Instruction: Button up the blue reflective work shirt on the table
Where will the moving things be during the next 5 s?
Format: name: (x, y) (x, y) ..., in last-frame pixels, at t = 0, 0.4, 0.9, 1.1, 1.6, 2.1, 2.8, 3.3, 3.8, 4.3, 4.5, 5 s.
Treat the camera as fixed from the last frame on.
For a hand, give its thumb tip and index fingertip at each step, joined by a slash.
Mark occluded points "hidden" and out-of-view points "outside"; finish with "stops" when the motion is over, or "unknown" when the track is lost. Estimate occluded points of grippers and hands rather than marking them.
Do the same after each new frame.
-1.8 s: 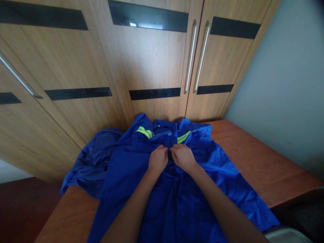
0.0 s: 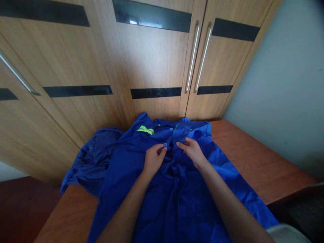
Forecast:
left hand: (166, 148)/(167, 148) (164, 146)/(165, 145) (165, 149)/(169, 147) (166, 150)/(170, 147) (167, 151)/(172, 148) (168, 151)/(171, 150) (169, 151)/(172, 150) (168, 150)/(170, 150) (172, 158)/(175, 157) (175, 157)/(177, 160) (171, 143)/(174, 142) (174, 146)/(172, 148)
right hand: (177, 142)/(182, 145) (179, 147)/(177, 148) (174, 147)/(172, 146) (173, 147)/(171, 146) (169, 149)/(172, 148) (172, 150)/(172, 149) (174, 151)/(173, 152) (172, 150)/(172, 153) (178, 144)/(178, 147) (179, 138)/(181, 143) (178, 140)/(178, 140) (177, 140)/(177, 139)

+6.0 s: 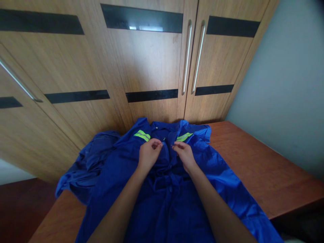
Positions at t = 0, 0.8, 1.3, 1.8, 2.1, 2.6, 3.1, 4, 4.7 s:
left hand: (162, 145)/(163, 146) (164, 150)/(168, 149) (164, 150)/(168, 150) (165, 150)/(167, 151) (166, 149)/(166, 149) (169, 157)/(175, 155) (163, 149)/(169, 146) (165, 142)/(165, 144) (160, 137)/(160, 138)
right hand: (172, 146)/(173, 145) (168, 151)/(167, 149) (170, 150)/(168, 151) (169, 153)/(167, 152) (169, 149)/(169, 150) (176, 142)/(175, 143) (176, 141)/(174, 140) (176, 140)/(175, 139) (177, 139)/(175, 136)

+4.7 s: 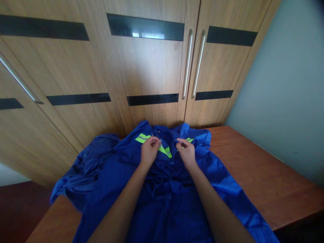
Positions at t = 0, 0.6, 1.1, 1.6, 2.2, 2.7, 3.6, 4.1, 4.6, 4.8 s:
blue reflective work shirt: (169, 194) (170, 195) (170, 195) (170, 196) (170, 197) (169, 197) (168, 190) (164, 187) (164, 198) (163, 199)
left hand: (160, 142)/(160, 142) (163, 149)/(164, 148) (161, 150)/(164, 149) (162, 150)/(163, 149) (162, 151)/(163, 150) (163, 152)/(164, 150) (143, 134)/(140, 133) (109, 128)/(104, 118) (110, 147)/(110, 147) (159, 133)/(154, 131)
right hand: (177, 143)/(175, 140) (169, 149)/(167, 146) (164, 154)/(163, 148) (164, 155)/(161, 148) (167, 151)/(164, 150) (167, 149)/(166, 150) (170, 131)/(172, 133) (178, 123)/(177, 125) (177, 132)/(174, 129) (173, 131)/(168, 125)

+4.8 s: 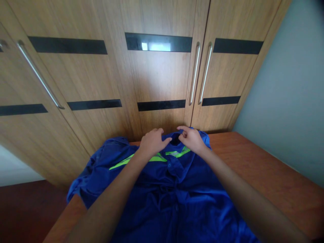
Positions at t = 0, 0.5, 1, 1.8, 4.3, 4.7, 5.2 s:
blue reflective work shirt: (173, 203) (177, 205) (174, 203) (172, 193) (173, 179) (172, 181) (174, 182)
left hand: (169, 138)/(163, 135) (148, 131)/(151, 127) (146, 102)/(147, 107) (143, 144)/(144, 140) (132, 124)/(130, 125) (135, 130)/(135, 129) (156, 139)/(158, 140)
right hand: (181, 136)/(176, 130) (195, 131)/(193, 130) (186, 118)/(184, 120) (189, 137)/(185, 133) (190, 128)/(191, 122) (176, 146)/(176, 146) (166, 152)/(168, 147)

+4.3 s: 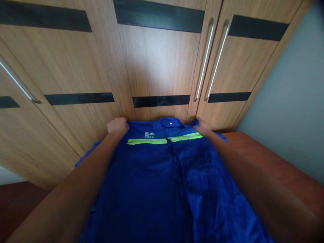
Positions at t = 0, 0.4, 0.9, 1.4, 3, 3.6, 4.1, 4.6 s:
blue reflective work shirt: (175, 189) (173, 192) (176, 194) (175, 201) (171, 197) (174, 197) (173, 194) (172, 192)
left hand: (126, 124)/(124, 124) (129, 130)/(130, 129) (155, 141)/(157, 142) (157, 174)/(161, 161) outside/(141, 216) (108, 206)/(104, 196) (112, 212)/(112, 200) (121, 206)/(124, 189)
right hand: (194, 128)/(195, 121) (177, 148)/(177, 148) (167, 157)/(168, 150) (167, 211)/(171, 181) (177, 211)/(174, 213) outside (279, 210)/(263, 198) unknown

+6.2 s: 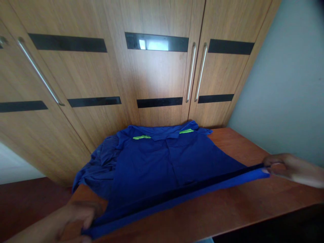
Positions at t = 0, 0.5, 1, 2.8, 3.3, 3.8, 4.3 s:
blue reflective work shirt: (171, 171) (172, 171) (174, 171) (170, 164) (174, 173) (172, 173) (172, 170)

